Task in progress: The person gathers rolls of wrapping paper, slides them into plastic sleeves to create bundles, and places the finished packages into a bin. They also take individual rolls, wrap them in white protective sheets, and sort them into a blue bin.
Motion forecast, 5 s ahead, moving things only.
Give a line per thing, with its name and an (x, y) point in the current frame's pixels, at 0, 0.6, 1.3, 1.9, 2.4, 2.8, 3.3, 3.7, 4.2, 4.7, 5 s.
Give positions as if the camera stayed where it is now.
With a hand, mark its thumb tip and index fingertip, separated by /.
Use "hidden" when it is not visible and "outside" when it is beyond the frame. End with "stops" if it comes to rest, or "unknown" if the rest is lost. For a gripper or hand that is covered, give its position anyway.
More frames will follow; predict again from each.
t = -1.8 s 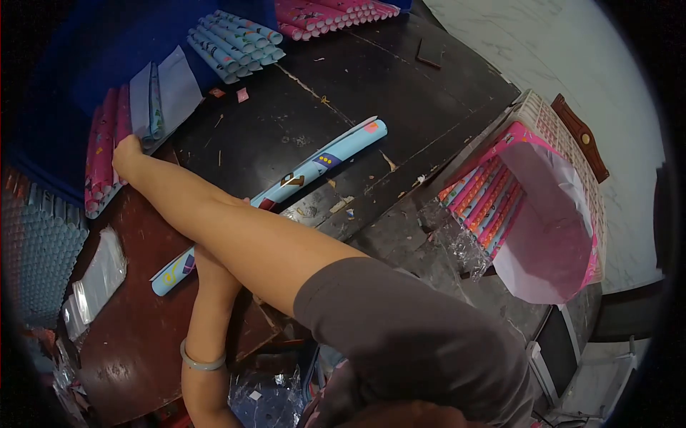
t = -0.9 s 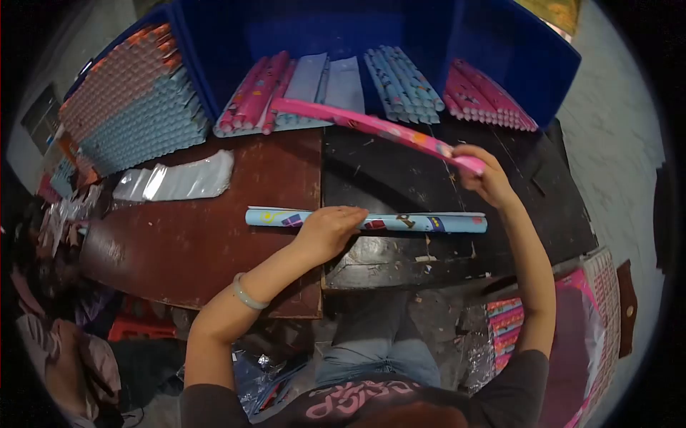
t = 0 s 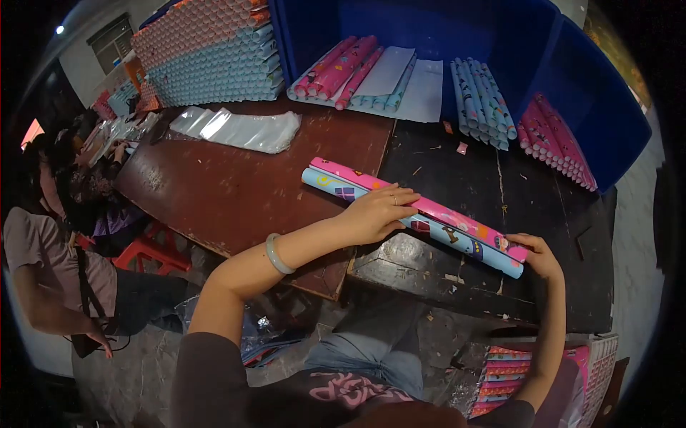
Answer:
left hand: (399, 228)/(415, 212) (401, 225)/(418, 206) (400, 225)/(421, 209) (401, 227)/(417, 210) (400, 226)/(419, 207) (401, 218)/(414, 198) outside outside (225, 3)/outside outside (224, 2)/(215, 2)
right hand: (515, 251)/(506, 238) (515, 255)/(510, 243) (482, 243)/(478, 226) (459, 226)/(455, 214) (431, 237)/(435, 204) (423, 235)/(425, 201) stops

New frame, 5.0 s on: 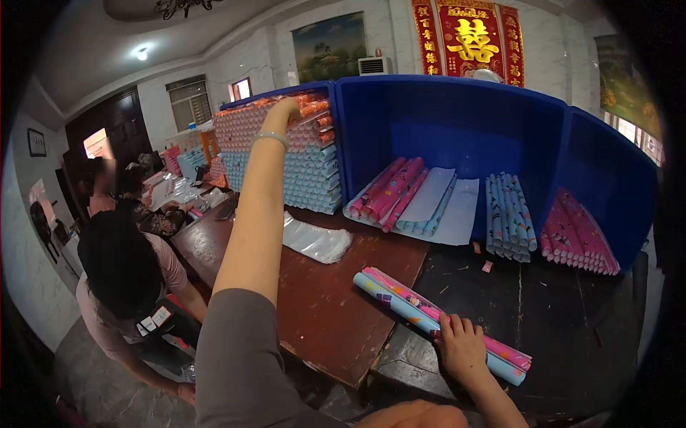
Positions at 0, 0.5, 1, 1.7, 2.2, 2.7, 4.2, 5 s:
light blue patterned wrapping paper roll: (434, 327) (438, 331) (440, 333) (444, 334) (438, 330) (428, 345) (426, 350) (456, 338)
pink patterned wrapping paper roll: (443, 316) (446, 319) (448, 322) (454, 325) (446, 321) (436, 335) (433, 341) (460, 328)
orange patterned wrapping paper roll: (307, 102) (286, 130) (319, 320) (428, 372) (439, 365) (423, 359) (417, 361) (454, 351)
left hand: (298, 119)/(290, 116) (259, 162)/(253, 156) (316, 366)/(324, 359) (460, 413)/(463, 408) (492, 403)/(498, 397) (485, 407)/(487, 404) (371, 349)/(389, 307) (406, 341)/(413, 303)
right hand: (439, 343)/(446, 315) (439, 341)/(446, 315) (439, 339)/(445, 315) (438, 339)/(442, 313) (435, 337)/(438, 310) (429, 353)/(428, 327) (430, 377)/(434, 345) (401, 332)/(419, 298)

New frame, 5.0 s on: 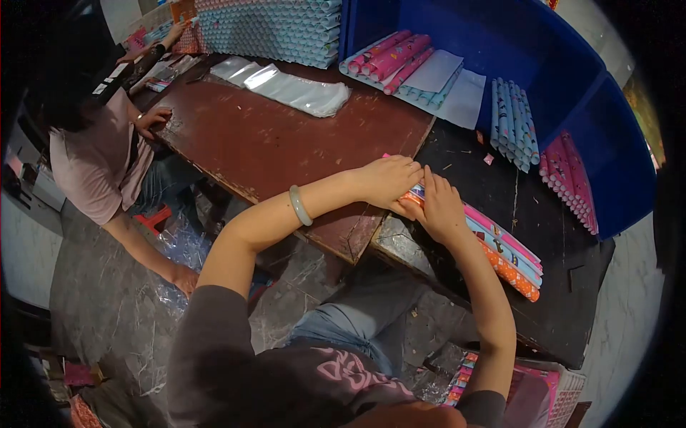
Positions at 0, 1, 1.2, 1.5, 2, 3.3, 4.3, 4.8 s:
light blue patterned wrapping paper roll: (463, 221) (467, 231) (469, 229) (468, 226) (467, 229) (456, 232) stops
orange patterned wrapping paper roll: (459, 235) (463, 241) (463, 239) (463, 239) (463, 242) (452, 246) stops
clear plastic sleeve: hidden hidden hidden (286, 83) (283, 84) (296, 133) (285, 141) (279, 141)
left hand: (408, 214)/(420, 172) (388, 192)/(395, 167) (349, 104)/(346, 90) (322, 108)/(315, 103) (319, 94)/(312, 97) (352, 197)/(351, 181) (348, 181)/(352, 169) (348, 201)/(349, 180)
right hand: (405, 203)/(427, 168) (405, 204)/(419, 185) (406, 202)/(420, 183) (404, 203)/(420, 181) (404, 204)/(420, 181) (399, 217)/(413, 191) (387, 216)/(402, 193) (391, 211)/(409, 185)

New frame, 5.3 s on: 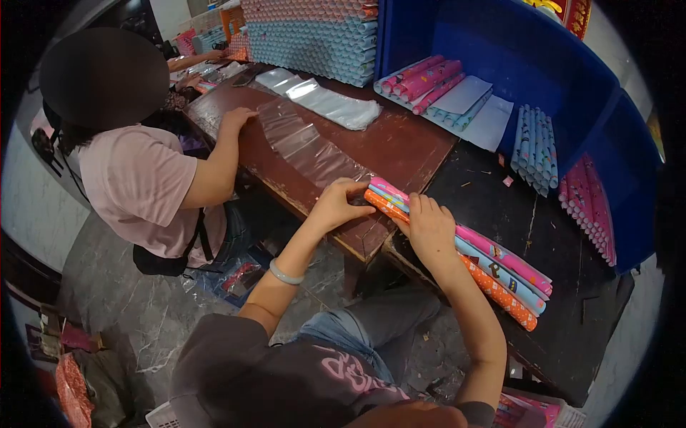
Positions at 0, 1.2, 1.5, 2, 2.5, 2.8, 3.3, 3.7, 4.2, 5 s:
clear plastic sleeve: (307, 149) (316, 150) (314, 150) (317, 156) (314, 152) (304, 149) (322, 150) (328, 143) (318, 143) (323, 146)
left hand: (370, 208)/(369, 182) (363, 194)/(367, 173) (351, 186)/(354, 181) (372, 206)/(368, 182) (378, 217)/(377, 183) (377, 209)/(384, 181) (361, 194)/(383, 179) (377, 209)/(396, 183) (366, 200)/(395, 174) (365, 191)/(387, 166)
right hand: (398, 221)/(413, 197) (397, 221)/(417, 204) (398, 220)/(418, 204) (404, 218)/(424, 200) (393, 221)/(411, 203) (393, 221)/(410, 203) (395, 220)/(413, 203) (395, 215)/(414, 201) (396, 211)/(417, 198) (391, 198)/(412, 186)

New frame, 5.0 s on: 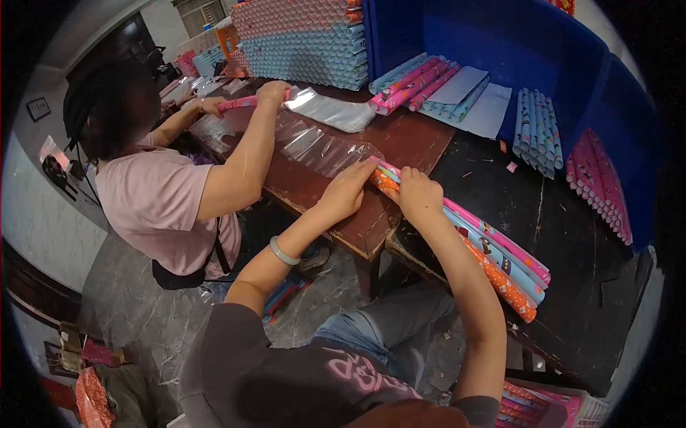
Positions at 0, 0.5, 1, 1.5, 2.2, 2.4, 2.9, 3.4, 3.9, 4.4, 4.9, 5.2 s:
light blue patterned wrapping paper roll: (461, 225) (463, 223) (464, 234) (463, 241) (474, 249) (476, 251) (478, 254) (499, 268) (495, 261) (463, 231) (431, 211) (438, 217)
pink patterned wrapping paper roll: (467, 216) (468, 214) (470, 221) (469, 230) (481, 237) (480, 238) (483, 244) (507, 257) (502, 250) (471, 221) (438, 201) (446, 206)
orange patterned wrapping paper roll: (453, 238) (455, 238) (458, 248) (457, 257) (466, 264) (466, 264) (470, 267) (490, 280) (486, 273) (453, 244) (421, 222) (428, 228)
clear plastic sleeve: (316, 148) (307, 144) (301, 167) (311, 172) (337, 177) (345, 178) (364, 182) (366, 178) (372, 176) (409, 193) (425, 207) (441, 218)
left hand: (359, 186)/(377, 160) (366, 178)/(389, 156) (379, 212)/(403, 180) (370, 217)/(384, 197) (381, 223)/(399, 200) (384, 227)/(401, 202) (386, 230)/(409, 206) (447, 255)/(477, 228) (437, 246)/(470, 221) (463, 270)/(496, 232) (489, 309)/(510, 274) (456, 277)/(499, 221)
right hand: (387, 192)/(406, 178) (389, 194)/(408, 180) (386, 208)/(402, 191) (392, 224)/(409, 199) (445, 265)/(473, 227) (500, 303)/(528, 257) (525, 316)/(550, 278) (540, 340)/(568, 307) (536, 332)/(563, 299) (513, 310)/(545, 279) (519, 280)/(527, 262) (525, 314)/(535, 298)

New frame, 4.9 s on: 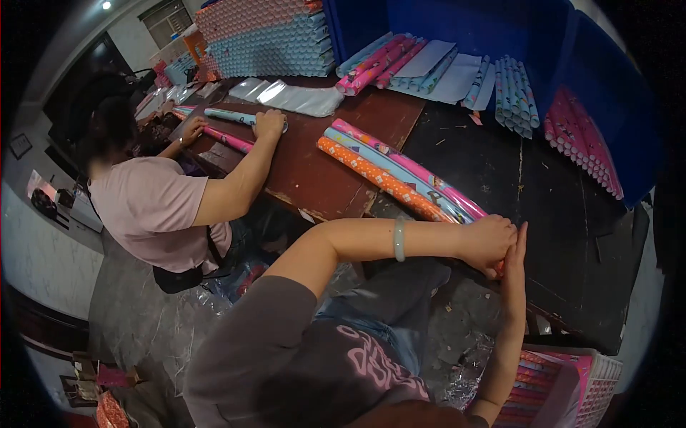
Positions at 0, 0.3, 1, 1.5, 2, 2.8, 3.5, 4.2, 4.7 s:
light blue patterned wrapping paper roll: (418, 185) (426, 191) (433, 200) (451, 232) (464, 230) (452, 218) (447, 210) (447, 210) hidden
pink patterned wrapping paper roll: (423, 174) (432, 178) (440, 190) (462, 222) (473, 219) (462, 207) (456, 200) (457, 201) hidden
orange patterned wrapping paper roll: (409, 198) (418, 203) (425, 213) (440, 245) (454, 244) (442, 231) (438, 224) (438, 223) hidden
clear plastic sleeve: (411, 182) (429, 191) (437, 204) (461, 241) (477, 245) (454, 227) stops
left hand: (492, 276)/(507, 237) (454, 248)/(489, 186) (440, 242)/(457, 191) (444, 268)/(476, 223) (453, 266)/(485, 215) (451, 258)/(472, 203) (448, 253)/(469, 199) (446, 249)/(470, 195) unknown
right hand: (519, 243)/(523, 224) (529, 275)/(536, 258) (503, 266)/(512, 267) (537, 341)/(534, 336) (556, 345)/(556, 338) (521, 310)/(518, 311) (523, 297)/(519, 303) (519, 294)/(515, 300) (512, 313)/(511, 312)

